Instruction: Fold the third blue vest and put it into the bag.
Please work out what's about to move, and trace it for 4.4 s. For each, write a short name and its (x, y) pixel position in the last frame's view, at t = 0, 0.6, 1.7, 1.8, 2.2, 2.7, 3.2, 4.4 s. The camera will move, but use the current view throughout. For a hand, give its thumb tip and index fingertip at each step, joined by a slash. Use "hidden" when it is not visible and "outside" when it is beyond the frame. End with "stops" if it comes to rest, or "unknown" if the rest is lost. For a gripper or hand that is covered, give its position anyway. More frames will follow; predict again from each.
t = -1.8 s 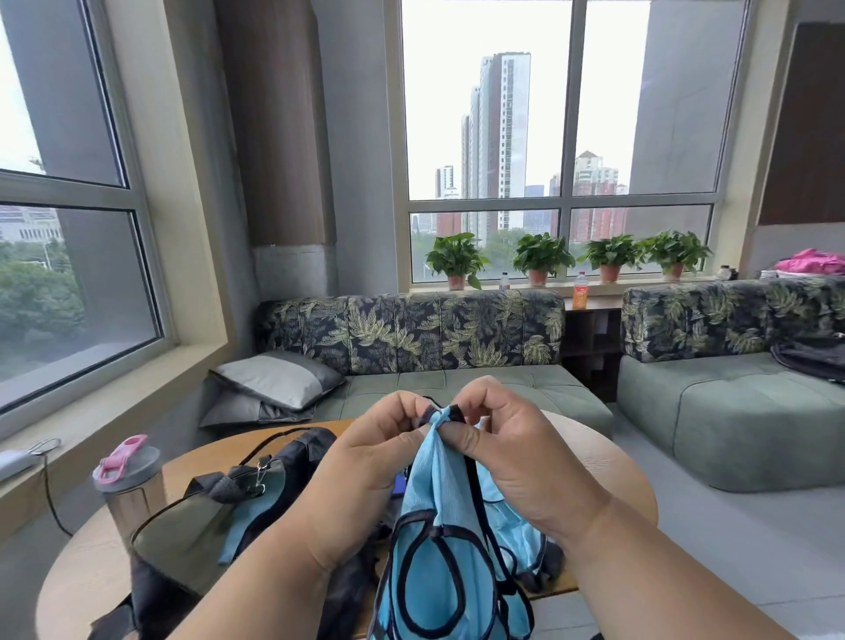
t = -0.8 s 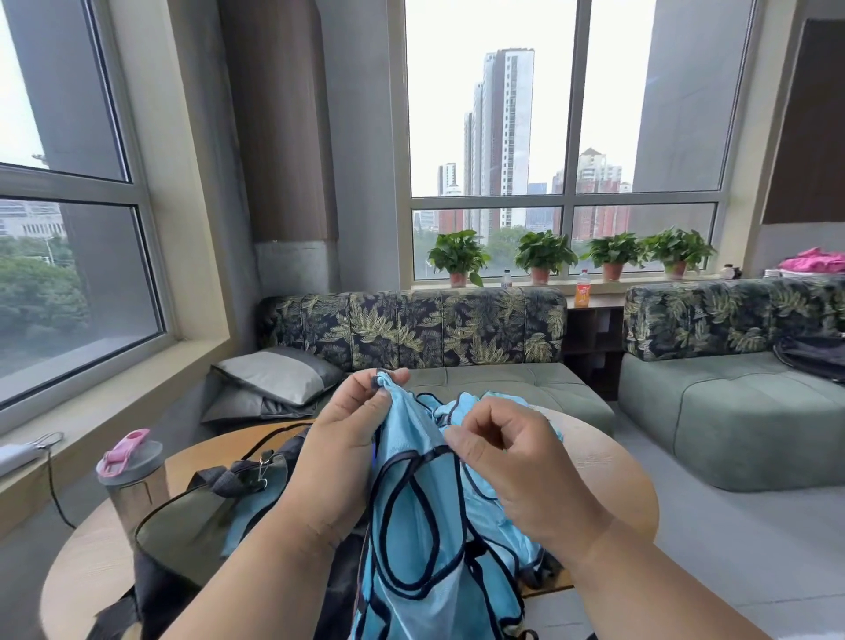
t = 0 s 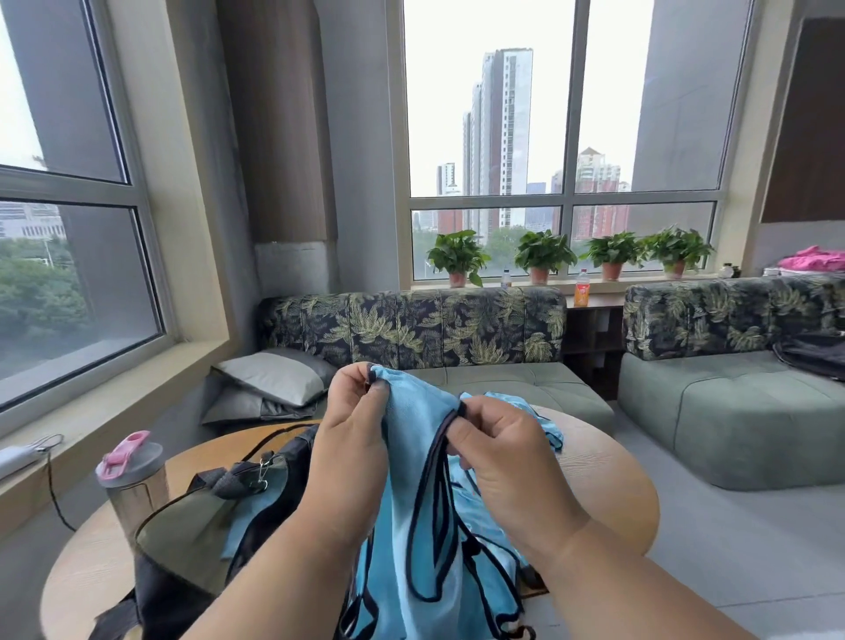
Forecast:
light blue vest with black trim: (416, 515) (415, 515) (397, 472) (387, 443) (445, 495) (412, 501) (441, 513) (453, 512)
left hand: (380, 385)/(390, 379) (405, 366)/(421, 380) (305, 313)/(316, 324) (280, 252)/(294, 270) (382, 417)/(407, 433) (363, 398)/(383, 405) (355, 419)/(399, 449) (417, 472)/(426, 462)
right hand: (439, 421)/(435, 433) (431, 449)/(444, 455) (446, 440)/(451, 437) (439, 403)/(443, 393) (441, 393)/(435, 382) (466, 409)/(435, 413) (450, 410)/(423, 422) (477, 401)/(451, 410)

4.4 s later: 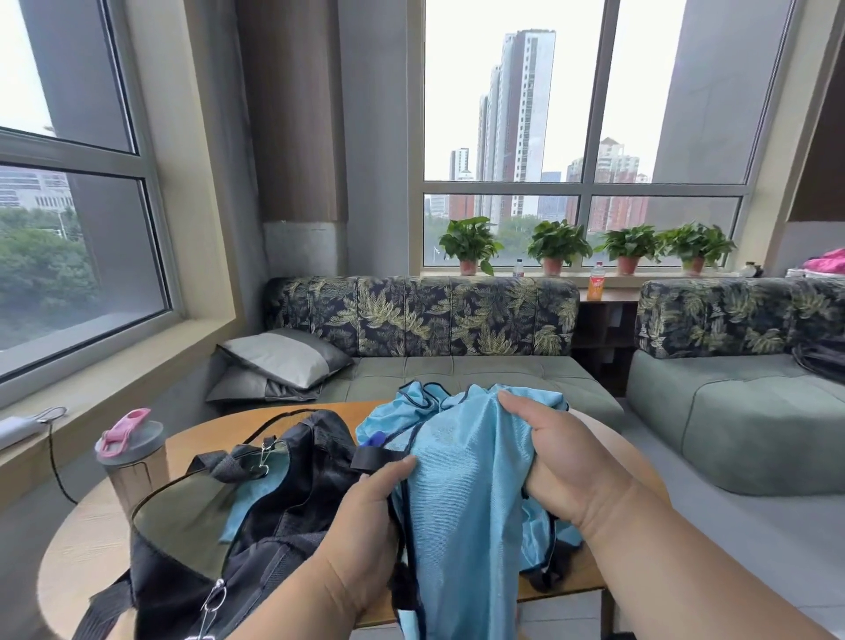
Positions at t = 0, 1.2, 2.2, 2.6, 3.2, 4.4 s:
light blue vest with black trim: (462, 515) (438, 533) (446, 553) (453, 543) (471, 545) (504, 509)
left hand: (425, 469)/(435, 458) (411, 429)/(395, 453) (378, 458)/(384, 472) (366, 449)/(354, 433) (394, 523)/(419, 464) (445, 429)/(425, 426)
right hand: (494, 398)/(464, 406) (482, 452)/(465, 457) (491, 460)/(499, 444) (505, 429)/(494, 420) (511, 459)/(497, 420) (551, 412)/(551, 425)

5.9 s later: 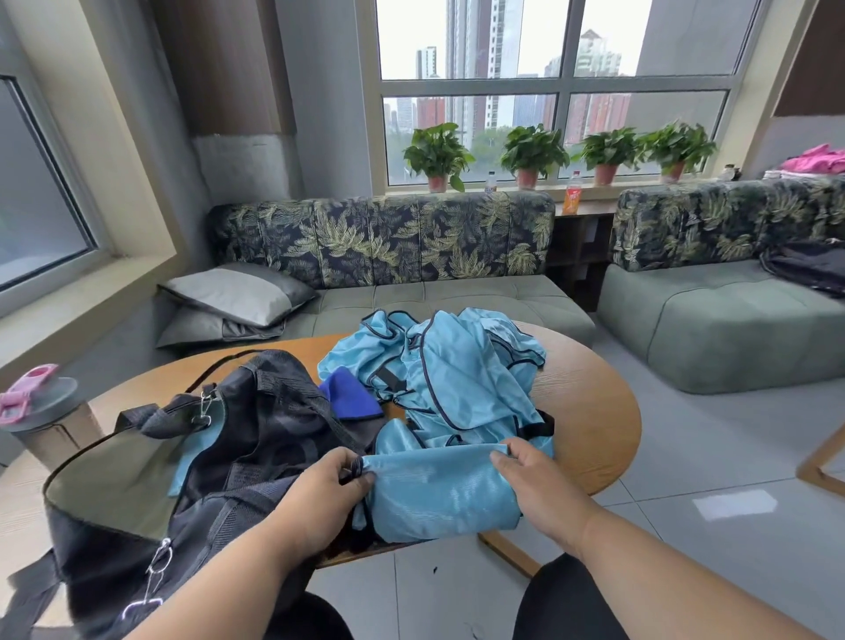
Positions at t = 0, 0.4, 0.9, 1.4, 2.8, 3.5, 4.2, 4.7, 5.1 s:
light blue vest with black trim: (436, 491) (433, 468) (440, 468) (429, 465) (438, 461) (422, 478) (417, 468) (420, 499) (423, 508)
left hand: (370, 471)/(364, 477) (376, 427)/(366, 420) (419, 511)/(422, 488) (449, 537)/(443, 497) (412, 419)/(430, 425) (401, 419)/(412, 418) (389, 408)/(394, 402) (371, 523)/(387, 513) (397, 499)/(377, 480)
right hand: (490, 450)/(491, 470) (475, 412)/(476, 421) (468, 462)/(495, 480) (472, 466)/(482, 474) (475, 396)/(472, 376) (440, 445)/(445, 397) (436, 429)/(429, 400) (463, 516)/(448, 512) (442, 488)/(444, 489)

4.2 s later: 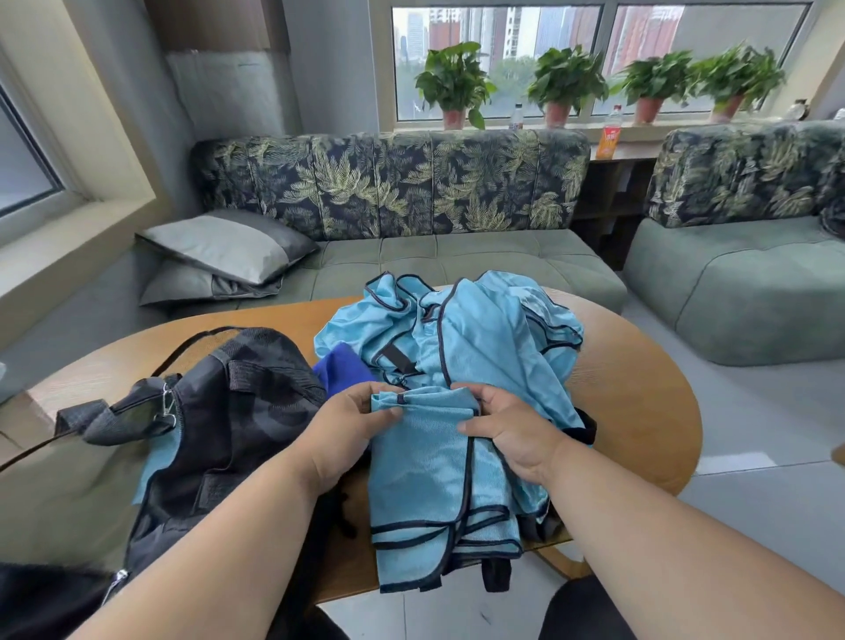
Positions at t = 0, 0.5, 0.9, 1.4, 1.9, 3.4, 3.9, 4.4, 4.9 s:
light blue vest with black trim: (433, 486) (438, 547) (441, 563) (434, 563) (342, 569) (117, 481) (77, 511) (119, 468) (122, 468)
black duffel bag with olive lining: (165, 468) (165, 468) (165, 468) (165, 468) (165, 468) (198, 560) (178, 548) (175, 535) (198, 525)
left hand: (399, 411)/(405, 402) (376, 569)/(396, 557) (408, 531)/(384, 501) (409, 550)/(413, 538) (329, 506)/(342, 479) (53, 452)/(70, 443) (17, 425)/(42, 408) (46, 435)/(20, 352) (56, 450)/(80, 440)
right hand: (457, 435)/(448, 397) (491, 554)/(473, 554) (467, 521)/(468, 522) (474, 566)/(456, 535) (372, 544)/(372, 503) (201, 455)/(192, 444) (153, 468)/(135, 472) (175, 425)/(171, 427) (166, 409)/(160, 423)

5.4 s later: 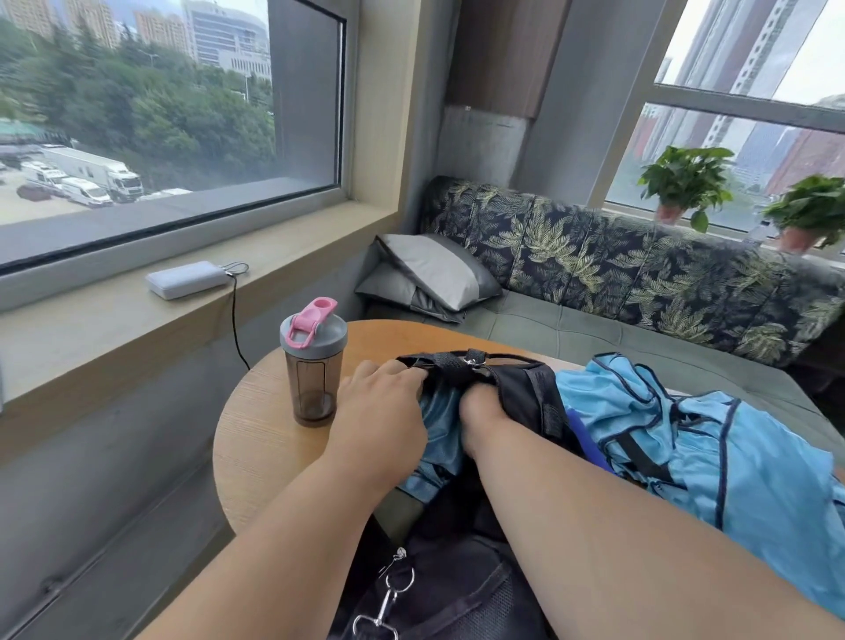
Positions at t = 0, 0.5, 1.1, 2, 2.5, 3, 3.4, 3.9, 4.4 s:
light blue vest with black trim: (438, 442) (441, 443) (425, 476) (387, 422) stops
black duffel bag with olive lining: (442, 521) (440, 520) (455, 522) (463, 542) (482, 555) (484, 509) (474, 521) (445, 498) (445, 498)
left hand: (399, 404)/(424, 362) (407, 407)/(416, 370) (409, 411)/(412, 374) (416, 449)/(408, 402) (461, 480)/(452, 409) (599, 541)/(590, 493) (561, 526)/(491, 425) (489, 412)/(495, 368) (493, 419)/(484, 361)
right hand: (461, 375)/(436, 387) (450, 361)/(439, 394) (425, 418)/(429, 401) (510, 476)/(541, 505) (598, 505)/(589, 537) (673, 560)/(660, 576) (589, 570)/(582, 554) (551, 508)/(551, 486) (565, 481)/(552, 463)

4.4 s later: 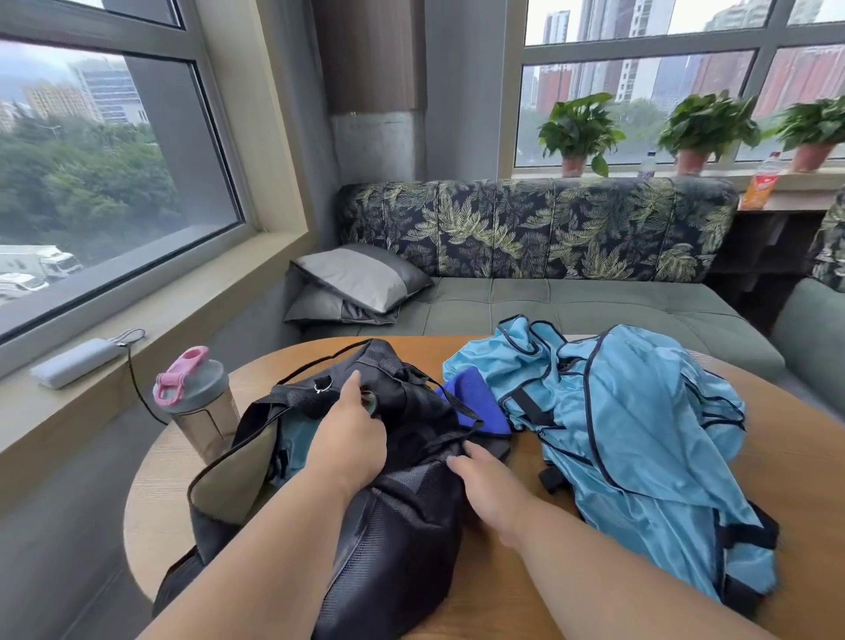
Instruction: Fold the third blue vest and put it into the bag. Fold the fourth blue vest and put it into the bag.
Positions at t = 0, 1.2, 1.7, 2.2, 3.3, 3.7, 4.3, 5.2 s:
light blue vest with black trim: (654, 449) (612, 460) (597, 476) (588, 464) (565, 469) (518, 486) (470, 471) (557, 460)
black duffel bag with olive lining: (354, 501) (323, 480) stops
left hand: (366, 418)/(352, 366) (574, 491)/(546, 464) (541, 540)/(554, 534) (434, 462)/(451, 449) (506, 452)/(532, 443) (465, 414)/(528, 438) (373, 411)/(400, 395) (529, 466)/(523, 470)
right hand: (447, 455)/(450, 440) (609, 566)/(603, 565) (683, 551)/(697, 508) (734, 525)/(736, 536) (691, 476)/(662, 440) (581, 537)/(617, 471) (619, 416)/(633, 458) (644, 195)/(606, 234)

